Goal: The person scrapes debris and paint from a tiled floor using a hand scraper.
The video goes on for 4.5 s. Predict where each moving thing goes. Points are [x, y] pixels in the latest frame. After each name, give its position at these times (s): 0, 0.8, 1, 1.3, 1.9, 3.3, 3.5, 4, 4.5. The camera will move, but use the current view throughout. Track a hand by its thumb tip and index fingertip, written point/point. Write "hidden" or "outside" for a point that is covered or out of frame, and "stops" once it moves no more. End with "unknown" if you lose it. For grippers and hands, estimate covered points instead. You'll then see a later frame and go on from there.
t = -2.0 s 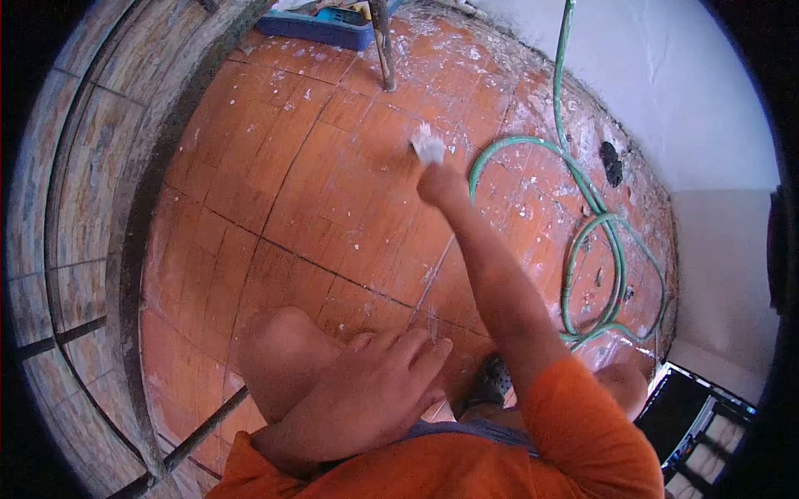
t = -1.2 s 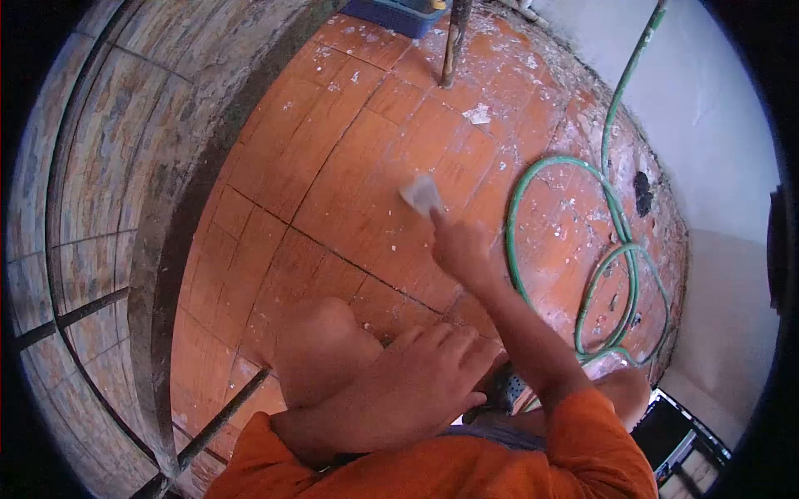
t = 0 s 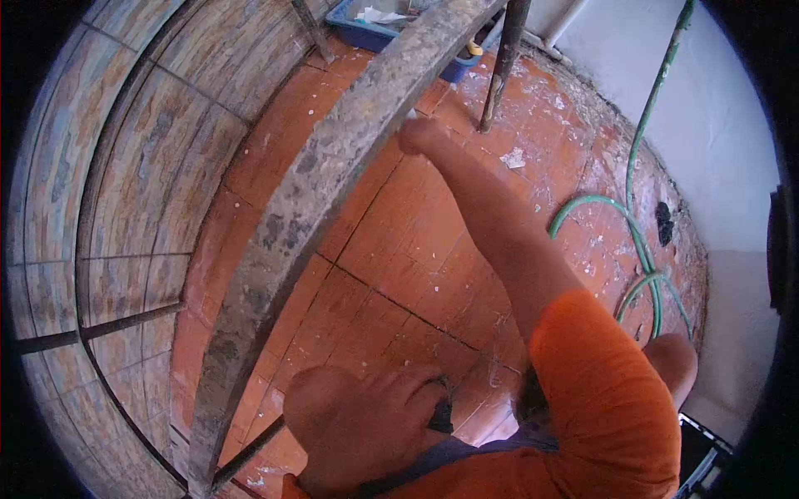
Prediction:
metal hand scraper: [411, 116] [362, 150] [354, 142] [406, 178] [550, 173] [616, 204] [618, 166] [624, 170] [662, 229]
left hand: [436, 427]/[440, 386] [434, 434]/[439, 401] [434, 430]/[448, 401] [442, 428]/[447, 396] [533, 395]/[532, 353] [721, 263]/[711, 223] unknown
right hand: [408, 141]/[406, 137] [337, 189]/[341, 178] [346, 192]/[349, 183] [418, 210]/[416, 203] [553, 193]/[555, 193] [614, 228]/[608, 226] [611, 187]/[607, 188] [620, 197]/[617, 201] [669, 243]/[668, 242]

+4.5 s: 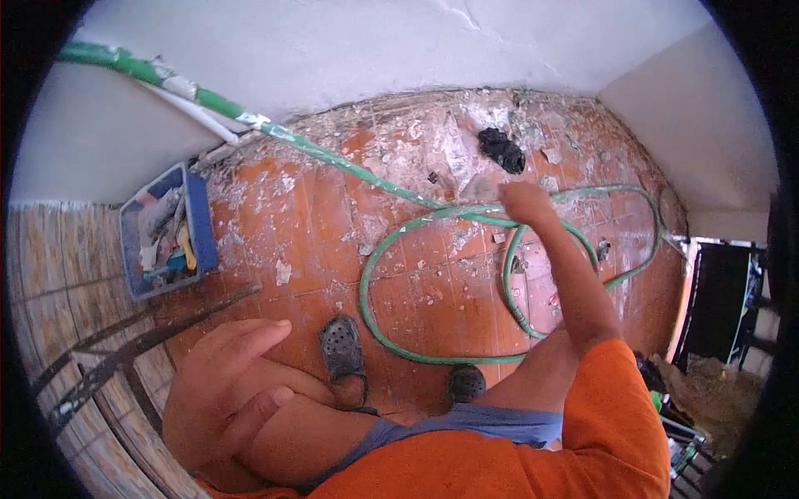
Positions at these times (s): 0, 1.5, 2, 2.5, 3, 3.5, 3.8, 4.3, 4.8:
metal hand scraper: [483, 191] [382, 164] [474, 137] [454, 129] [468, 171] [496, 169] [510, 138] [453, 152] [495, 121]
left hand: [286, 400]/[278, 329] [302, 260]/[322, 219] [284, 250]/[304, 221] [288, 243]/[309, 213] [305, 245]/[322, 213] [302, 245]/[320, 215] [291, 239]/[310, 215] [285, 231]/[304, 215] [277, 230]/[300, 214]
right hand: [503, 200]/[505, 193] [370, 187]/[374, 185] [487, 154]/[489, 154] [445, 146]/[448, 150] [455, 187]/[459, 191] [489, 180]/[491, 181] [508, 155]/[507, 156] [456, 163]/[458, 172] [496, 132]/[495, 130]

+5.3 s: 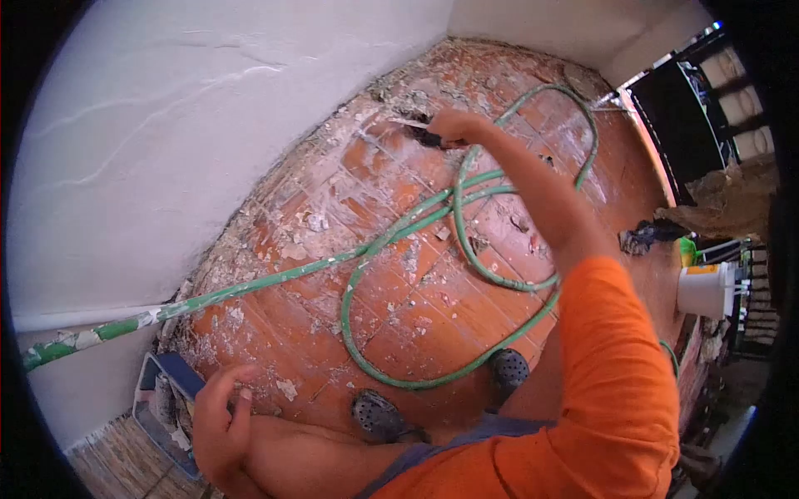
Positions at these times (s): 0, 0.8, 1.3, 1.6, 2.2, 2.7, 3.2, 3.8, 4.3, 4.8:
metal hand scraper: [412, 122] [541, 146] [573, 268] [557, 248] [578, 263] [614, 281] [626, 293] [617, 287] [623, 295] [622, 271]
green garden hose: [452, 202] [452, 202] [452, 202] [452, 202] [452, 202] [448, 215] [448, 216] [457, 221] [443, 232] [486, 224]
left hand: [243, 397]/[246, 375] [291, 391]/[278, 371] [336, 412]/[318, 395] [346, 445]/[326, 429] [432, 260]/[427, 225] [427, 239]/[422, 207] [429, 231]/[426, 204] [475, 213]/[442, 203] [458, 206]/[442, 193] [342, 315]/[316, 262]
right hand: [445, 144]/[447, 142] [559, 151]/[560, 157] [592, 273]/[594, 273] [577, 261]/[575, 260] [595, 280]/[592, 279] [619, 300]/[620, 300] [625, 309]/[625, 307] [617, 303]/[616, 307] [624, 309]/[624, 308] [633, 285]/[629, 280]

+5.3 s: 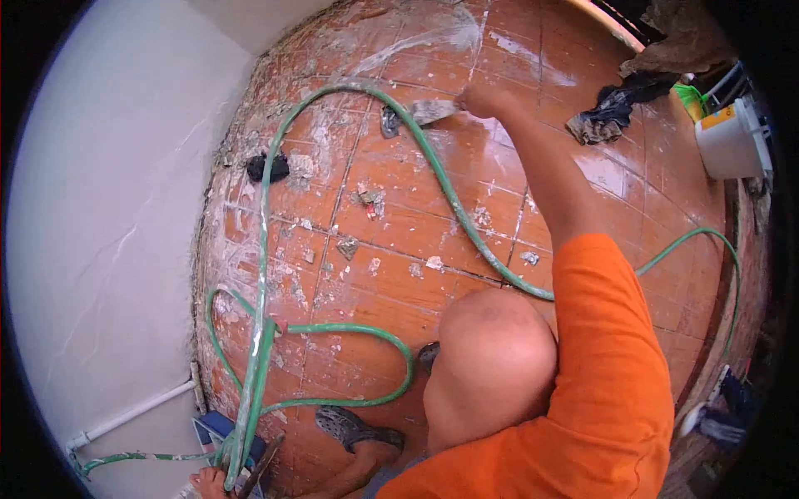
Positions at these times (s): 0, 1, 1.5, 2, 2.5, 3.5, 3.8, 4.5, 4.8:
metal hand scraper: [433, 111] [467, 161] [527, 248] [436, 172] [432, 201] [375, 269] [313, 205] [401, 214] [300, 183]
green garden hose: [266, 327] [324, 304] [318, 303] [326, 282] [332, 275] [330, 279] [321, 278] [316, 276] [313, 276]
left hand: [231, 487]/[220, 470] [299, 242]/[281, 252] [216, 322]/[206, 304] [149, 418]/[140, 400] [132, 420]/[130, 415] [133, 443]/[128, 437] [128, 437]/[126, 434] [138, 416]/[139, 414] [137, 417]/[137, 416]
right hand: [463, 106]/[464, 106] [503, 169]/[501, 160] [565, 259]/[560, 257] [479, 183]/[473, 180] [475, 218]/[474, 216] [415, 292]/[408, 284] [345, 216]/[346, 214] [422, 219]/[423, 217] [335, 187]/[338, 184]

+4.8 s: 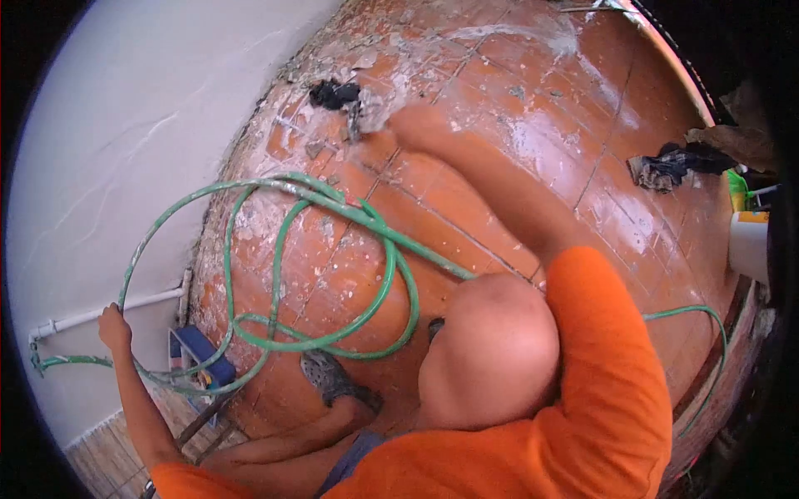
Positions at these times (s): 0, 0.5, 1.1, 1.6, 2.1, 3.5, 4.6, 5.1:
metal hand scraper: [372, 119] [412, 131] [436, 121] [570, 139] [477, 107] [396, 98] [383, 125] [396, 32]
green garden hose: [350, 215] [346, 213] [345, 217] [347, 222] [349, 206] [330, 192] [314, 183] [320, 186]
left hand: [114, 315]/[114, 314] [119, 317]/[119, 316] [121, 325]/[121, 320] [126, 336]/[127, 335] [166, 353]/[167, 358] [191, 354]/[193, 355] [219, 343]/[207, 351] [210, 352]/[203, 366]
right hand: [406, 133]/[409, 133] [447, 148]/[446, 146] [468, 132]/[465, 126] [597, 146]/[589, 139] [509, 115]/[498, 109] [438, 91]/[438, 95] [408, 142]/[412, 141] [420, 27]/[425, 19]

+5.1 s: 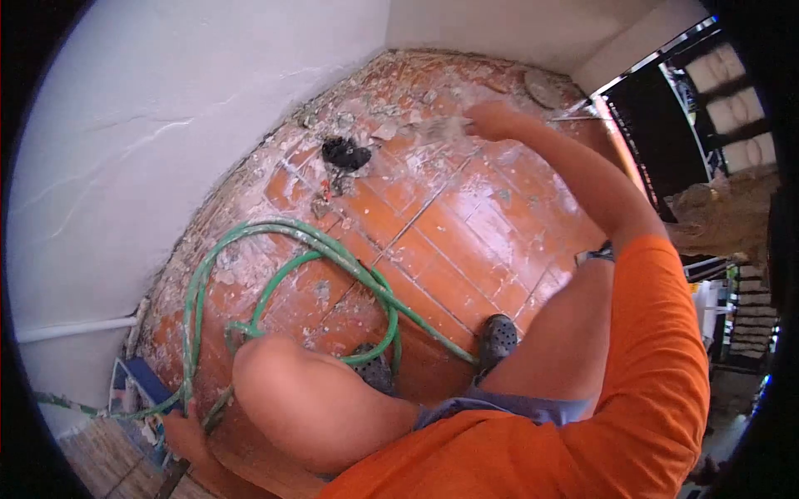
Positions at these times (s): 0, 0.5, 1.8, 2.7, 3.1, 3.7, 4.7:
metal hand scraper: [443, 128] [558, 215] [414, 149] [435, 132] [531, 119] [544, 136] [546, 159]
green garden hose: [325, 249] [330, 264] [309, 296] [305, 307] [306, 299] [298, 299] [298, 299]
left hand: [195, 408]/[185, 422] [179, 395]/[169, 412] [182, 415]/[168, 427] [181, 420]/[165, 421] [182, 410]/[171, 431] [180, 390]/[168, 406] [179, 347]/[164, 358]
right hand: [467, 135]/[470, 125] [575, 230]/[572, 221] [450, 155]/[449, 155] [468, 131]/[466, 129] [546, 121]/[546, 119] [563, 136]/[563, 133] [570, 164]/[569, 164]

